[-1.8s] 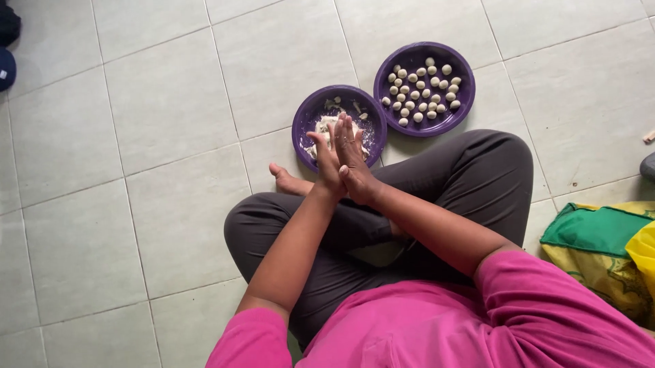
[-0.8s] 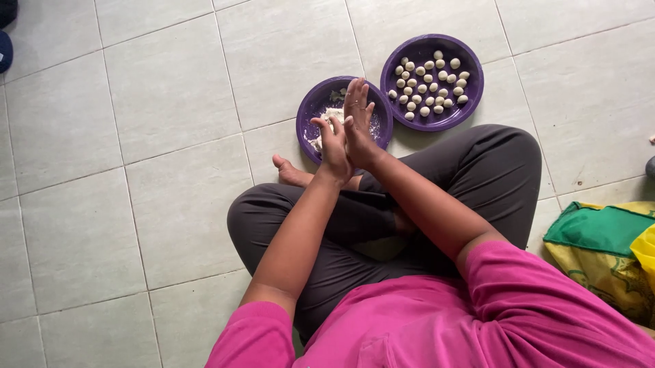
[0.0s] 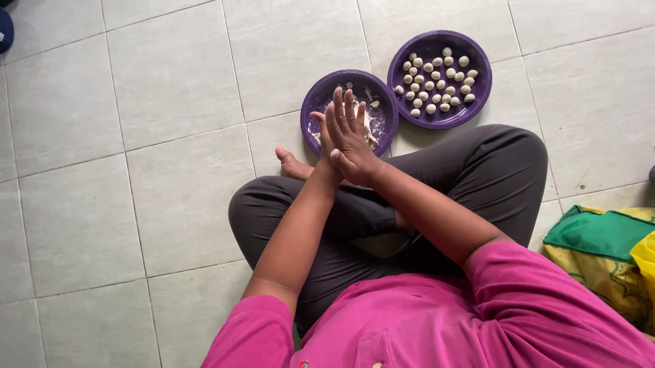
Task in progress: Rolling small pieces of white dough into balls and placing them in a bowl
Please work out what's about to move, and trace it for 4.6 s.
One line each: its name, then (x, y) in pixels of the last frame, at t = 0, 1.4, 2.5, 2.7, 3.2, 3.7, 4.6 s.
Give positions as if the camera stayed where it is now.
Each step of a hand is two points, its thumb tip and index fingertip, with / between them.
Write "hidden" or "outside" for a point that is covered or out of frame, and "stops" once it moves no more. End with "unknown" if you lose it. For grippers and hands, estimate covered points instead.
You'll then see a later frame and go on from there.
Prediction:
left hand: (361, 113)/(350, 90) (316, 110)/(342, 105) (328, 108)/(351, 95) (313, 110)/(342, 89) (330, 119)/(357, 97) (336, 119)/(365, 88) (343, 121)/(362, 93)
right hand: (338, 135)/(339, 93) (352, 119)/(360, 82) (361, 141)/(369, 95) (364, 145)/(368, 97) (373, 144)/(381, 100) (377, 147)/(385, 98) (388, 140)/(395, 94)

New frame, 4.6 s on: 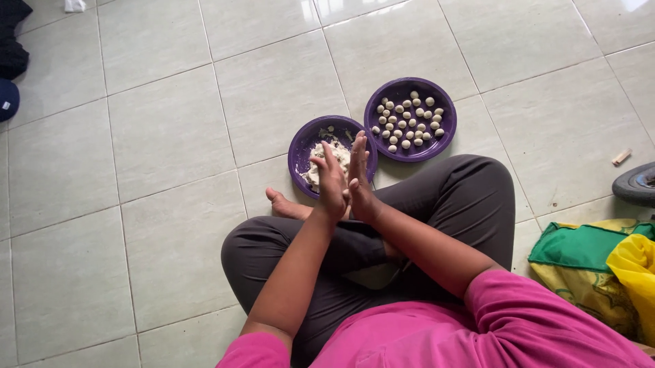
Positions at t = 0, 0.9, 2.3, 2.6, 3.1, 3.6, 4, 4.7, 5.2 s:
small white dough ball: (346, 194) hidden (337, 188) hidden hidden hidden (361, 192) hidden hidden
left hand: (321, 161)/(338, 136) (327, 163)/(340, 145) (289, 157)/(316, 130) (332, 159)/(354, 148) (327, 166)/(356, 157) (326, 160)/(348, 148) (317, 160)/(339, 141) stops
right hand: (365, 174)/(368, 134) (373, 161)/(377, 126) (346, 179)/(349, 144) (366, 170)/(366, 128) (364, 174)/(361, 132) (364, 171)/(364, 131) (368, 162)/(371, 126) (357, 181)/(358, 134) (356, 189)/(358, 138)

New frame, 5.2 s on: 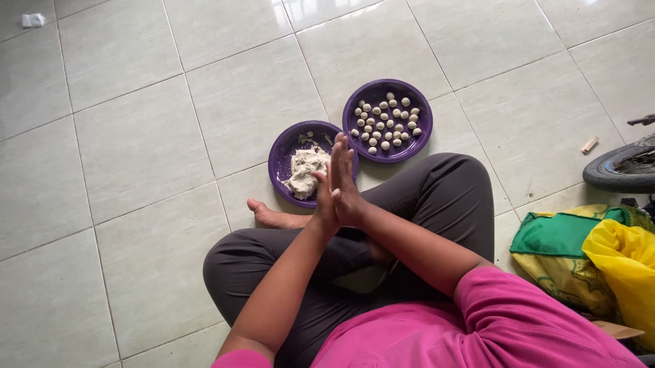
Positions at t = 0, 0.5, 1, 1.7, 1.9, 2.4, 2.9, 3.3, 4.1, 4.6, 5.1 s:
left hand: (293, 168)/(317, 147) (315, 162)/(324, 142) (305, 172)/(325, 152) (314, 176)/(329, 160) (312, 172)/(329, 156) (308, 164)/(328, 150) (304, 161)/(326, 145) (299, 158)/(324, 141) (287, 163)/(317, 146) (290, 161)/(326, 147) (298, 162)/(330, 150)
right hand: (336, 196)/(335, 145) (341, 182)/(343, 135) (338, 182)/(339, 138) (347, 178)/(350, 137) (344, 171)/(348, 132) (340, 165)/(341, 131) (334, 170)/(332, 139) (329, 178)/(324, 146) (336, 161)/(334, 126) (337, 156)/(341, 120) (332, 164)/(337, 123)

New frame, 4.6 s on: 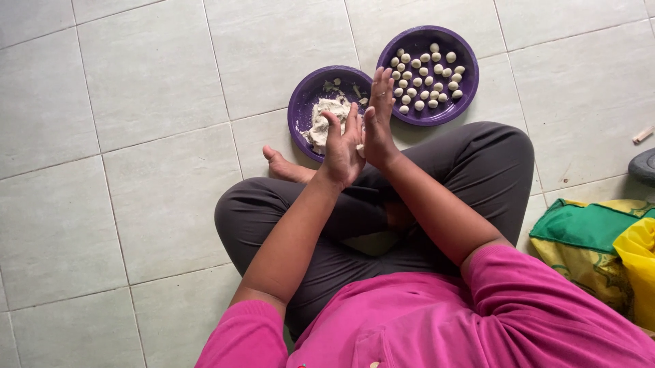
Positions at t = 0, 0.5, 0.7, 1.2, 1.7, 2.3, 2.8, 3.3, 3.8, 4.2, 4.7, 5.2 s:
small white dough ball: (360, 148) (355, 150) (353, 151) (362, 155) (356, 155) (349, 154) (345, 154) (349, 153) (352, 151) (355, 150) hidden hidden
left hand: (317, 112)/(355, 100) (325, 113)/(359, 105) (316, 111)/(348, 99) (326, 114)/(354, 101) (334, 111)/(362, 105) (300, 115)/(340, 87) (294, 115)/(340, 86) (288, 115)/(319, 91) (310, 113)/(339, 97) (313, 122)/(339, 106) (286, 114)/(318, 90) (298, 108)/(336, 86)
right hand: (370, 112)/(378, 70) (363, 120)/(374, 73) (360, 129)/(366, 81) (375, 121)/(382, 77) (361, 147)/(367, 92) (358, 144)/(365, 94) (350, 153)/(357, 99) (342, 169)/(341, 120) (345, 174)/(345, 115) (357, 128)/(370, 86) (334, 157)/(344, 110) (345, 167)/(351, 109)

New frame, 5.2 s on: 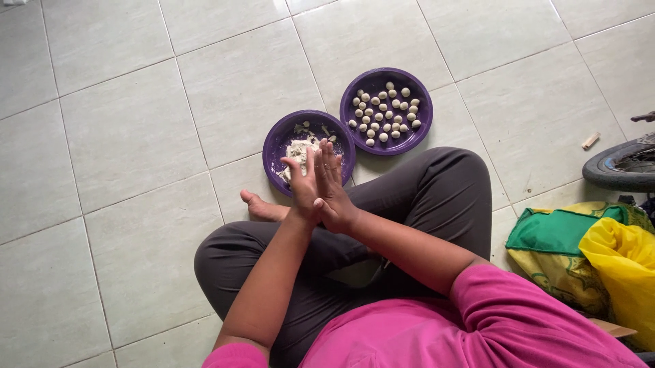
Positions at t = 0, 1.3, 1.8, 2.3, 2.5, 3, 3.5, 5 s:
small white dough ball: hidden hidden hidden hidden (334, 190) (340, 189) (347, 186) hidden
left hand: (266, 153)/(302, 130) (274, 156)/(311, 133) (267, 155)/(306, 129) (297, 161)/(308, 130) (326, 160)/(314, 136) (314, 165)/(314, 142) (327, 178)/(329, 152) (304, 170)/(319, 149)
right hand: (318, 201)/(318, 147) (321, 196)/(319, 146) (319, 218)/(313, 162) (351, 171)/(349, 123) (357, 152)/(349, 122) (358, 145)/(345, 123) (361, 136)/(354, 117) (341, 164)/(341, 129)

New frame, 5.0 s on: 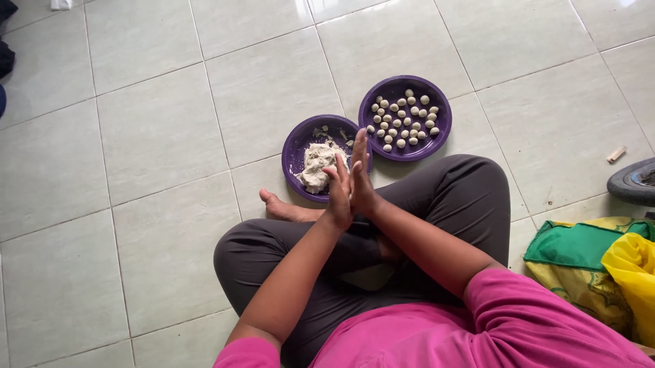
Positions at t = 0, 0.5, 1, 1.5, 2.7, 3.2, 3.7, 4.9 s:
small white dough ball: hidden hidden hidden hidden (389, 135) (407, 122) (408, 129) (416, 119)
left hand: (320, 171)/(335, 151) (286, 163)/(313, 138) (329, 165)/(341, 153) (308, 157)/(338, 143) (371, 120)/(383, 120) (389, 125)/(394, 125) (397, 131)/(405, 137) (409, 134)/(400, 134)
right hand: (356, 166)/(357, 132) (339, 175)/(346, 140) (358, 152)/(367, 121) (345, 167)/(347, 127) (409, 102)/(404, 106) (411, 121)/(410, 123) (414, 127)/(416, 130) (416, 121)/(421, 118)

